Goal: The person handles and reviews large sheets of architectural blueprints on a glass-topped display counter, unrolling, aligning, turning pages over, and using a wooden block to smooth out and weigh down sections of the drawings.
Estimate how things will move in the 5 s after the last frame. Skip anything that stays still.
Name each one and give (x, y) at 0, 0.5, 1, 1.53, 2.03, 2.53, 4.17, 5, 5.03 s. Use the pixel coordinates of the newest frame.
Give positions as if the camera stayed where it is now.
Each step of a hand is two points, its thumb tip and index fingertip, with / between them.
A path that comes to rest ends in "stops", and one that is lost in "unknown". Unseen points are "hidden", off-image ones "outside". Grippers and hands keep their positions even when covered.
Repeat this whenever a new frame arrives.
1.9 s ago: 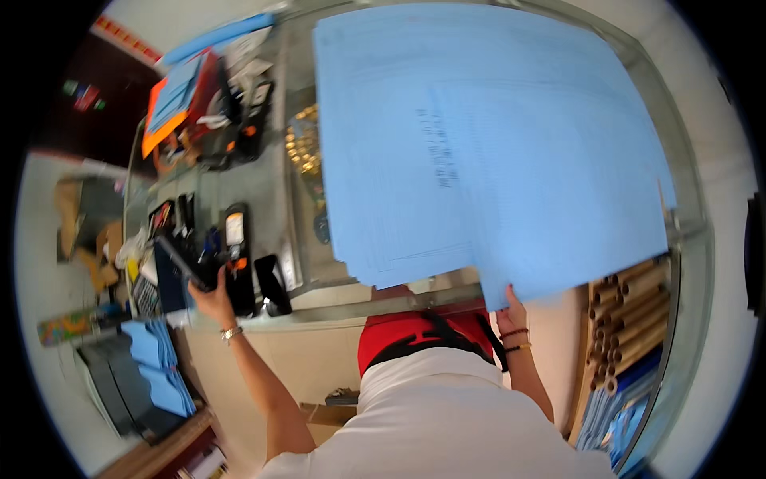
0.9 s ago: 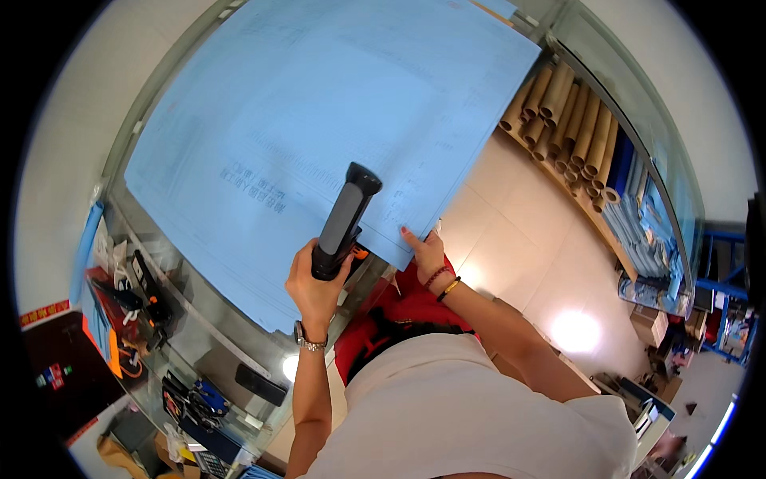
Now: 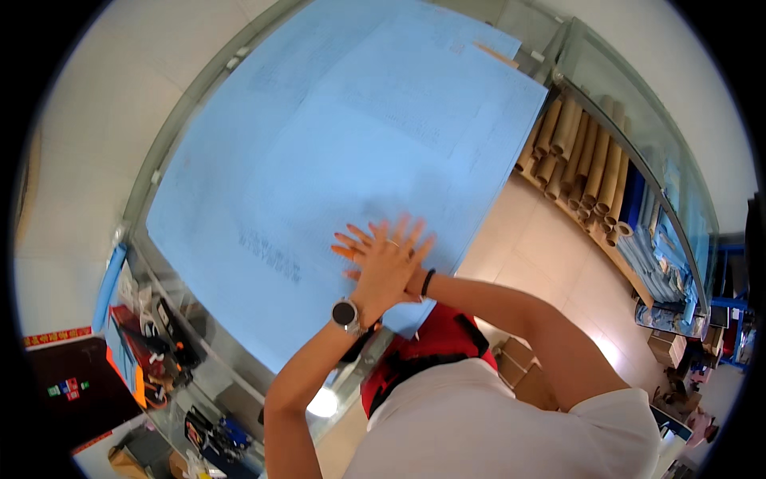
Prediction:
black heavy-duty stapler: (363, 326) (361, 320) (367, 362) (367, 362) (367, 362) (367, 362) (244, 253) (251, 259) (250, 256)
blueprint set with floor plan on top: (395, 168) (395, 168) (395, 168) (395, 168) (395, 168) (395, 168) (390, 162) (401, 150) (401, 150)
left hand: (417, 296)/(412, 239) (417, 293)/(443, 261) (308, 363)/(287, 320) (318, 363)/(301, 319) outside/(227, 431) unknown
right hand: (349, 271)/(344, 236) (350, 264)/(354, 224) (356, 386)/(340, 360) outside outside/(464, 473) (441, 349)/(430, 331) (388, 326)/(383, 298) (249, 204)/(245, 174) (248, 202)/(244, 172)

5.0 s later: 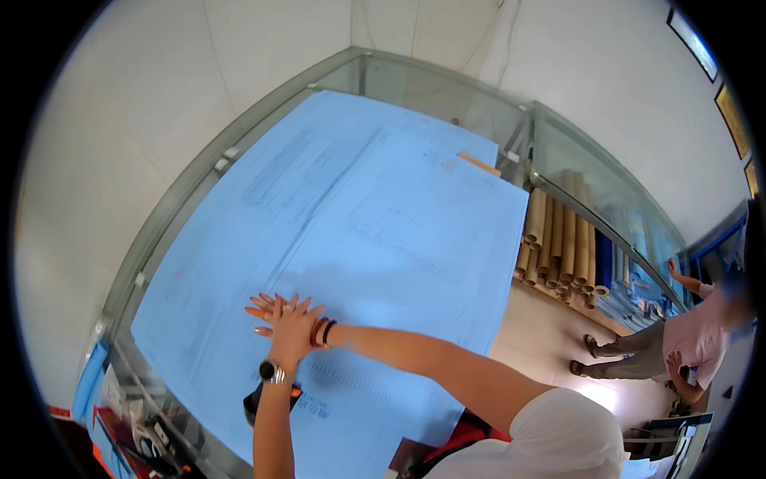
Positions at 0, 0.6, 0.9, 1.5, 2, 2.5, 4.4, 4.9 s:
black heavy-duty stapler: (270, 393) (283, 391) (269, 400) outside outside outside hidden hidden
blueprint set with floor plan on top: (397, 266) (397, 266) (397, 266) (396, 280) (398, 281) (408, 296) (410, 303) (427, 295)
left hand: (319, 345)/(308, 296) (297, 356)/(244, 312) (260, 376)/(230, 357) outside outside outside (341, 457)/(345, 461) (349, 453)/(349, 455)
right hand: (262, 338)/(254, 304) (260, 314)/(254, 284) (362, 383)/(353, 353) (478, 391)/(473, 376) (448, 404)/(440, 389) (443, 413)/(437, 402) unknown

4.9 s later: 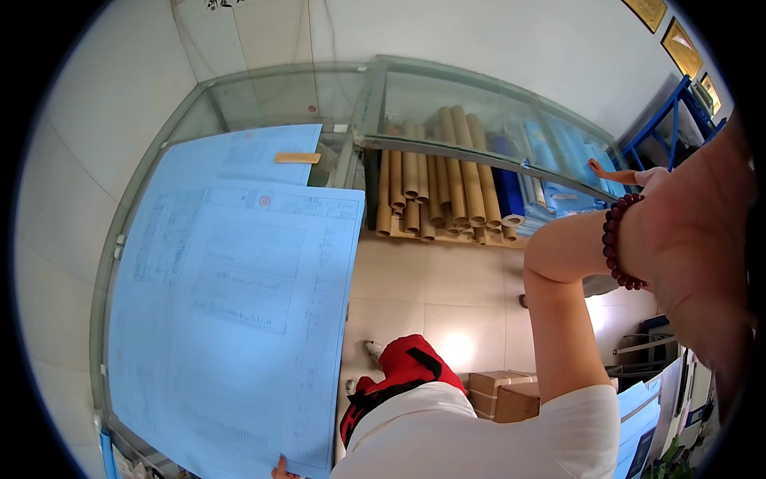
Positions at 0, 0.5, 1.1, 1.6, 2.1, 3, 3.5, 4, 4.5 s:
blueprint set with floor plan on top: (254, 311) (243, 340) (243, 340) (243, 340) (243, 340) (252, 312) (251, 319) (251, 312) (248, 313)
left hand: (279, 457)/(285, 459) (217, 457)/(184, 443) (144, 440)/(78, 388) (194, 369)/(99, 287) unknown

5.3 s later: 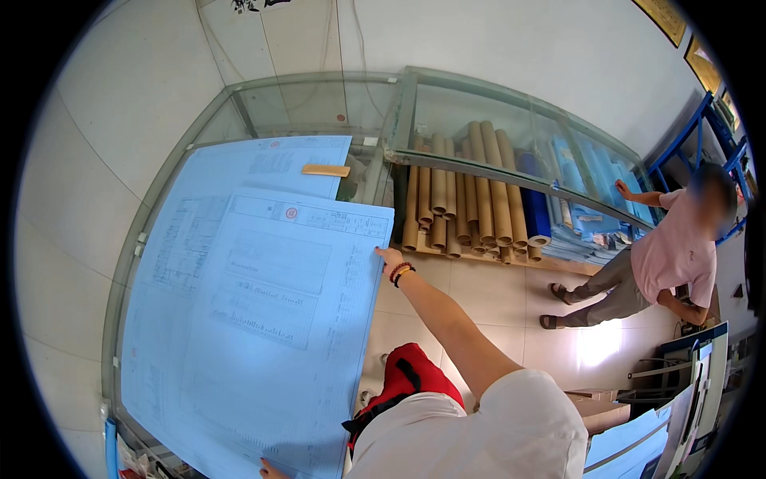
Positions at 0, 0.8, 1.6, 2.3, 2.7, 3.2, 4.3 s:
blueprint set with floor plan on top: (273, 321) (292, 347) (297, 337) (244, 409) (250, 445) outside outside
left hand: (260, 459)/(266, 461) (236, 460)/(238, 463) (225, 454)/(221, 458) (227, 476)/outside outside outside (660, 426)/(663, 422)
right hand: (374, 246)/(374, 250) (411, 314)/(407, 309) (337, 257)/(360, 256) (305, 271)/(307, 260) (275, 271)/(279, 259) (225, 428)/(222, 423) outside

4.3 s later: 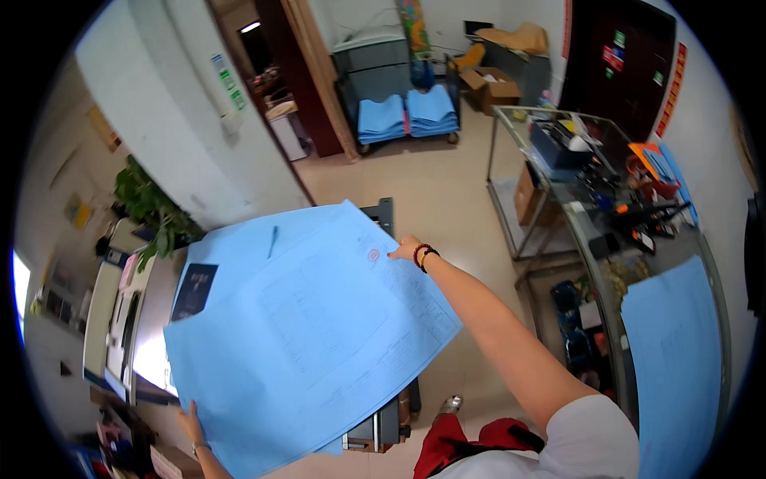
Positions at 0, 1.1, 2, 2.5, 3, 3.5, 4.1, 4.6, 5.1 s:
blueprint set with floor plan on top: (309, 335) hidden hidden hidden hidden (552, 355) hidden hidden hidden
blueprint set with Chinese title cover: (676, 329) (676, 329) (673, 347) (665, 347) (663, 350) (664, 341) (662, 341) (664, 348) (677, 349)
flat wooden block: hidden hidden hidden hidden outside (646, 327) (626, 262) stops
left hand: (189, 404)/(186, 406) (610, 390)/(632, 381) (648, 370)/(655, 368) (628, 389)/(634, 392) (625, 392)/(635, 394) (613, 410)/(626, 404) (618, 413)/(625, 406) (622, 402)/(636, 398) (653, 385)/(656, 382)
right hand: (384, 257)/(394, 251) (621, 467)/(623, 467) (673, 423)/(664, 420) unknown

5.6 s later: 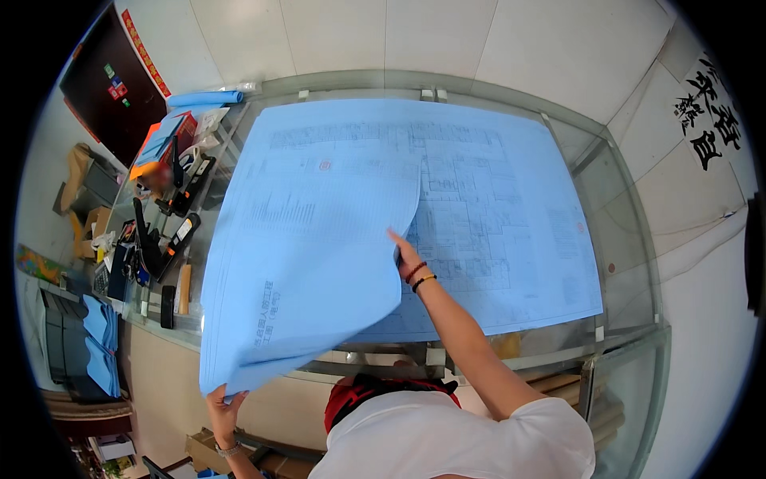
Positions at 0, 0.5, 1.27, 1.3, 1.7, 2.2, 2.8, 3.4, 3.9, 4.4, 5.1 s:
blueprint set with Chinese title cover: (305, 245) (376, 264) (377, 241) (380, 238) (369, 233) (381, 238) (386, 102) (397, 148) (374, 160) (378, 208) (371, 270)
left hand: (243, 393)/(236, 379) (287, 337)/(301, 327) (230, 268)/(235, 260) (231, 263)/(237, 256) (235, 239)/(232, 235) (245, 236)/(240, 234) (143, 179)/(144, 169) (161, 189)/(160, 183) (171, 211)/(170, 206) (183, 209)/(184, 215) (236, 261)/(231, 255)
right hand: (394, 229)/(384, 234) (472, 265)/(468, 262) (558, 317)/(532, 299) (564, 311)/(537, 295) (510, 227)/(517, 224) (494, 215)/(503, 215) (615, 181)/(621, 176) (602, 201)/(602, 195) (559, 233)/(562, 229) (577, 228)/(573, 227) (515, 292)/(521, 283)

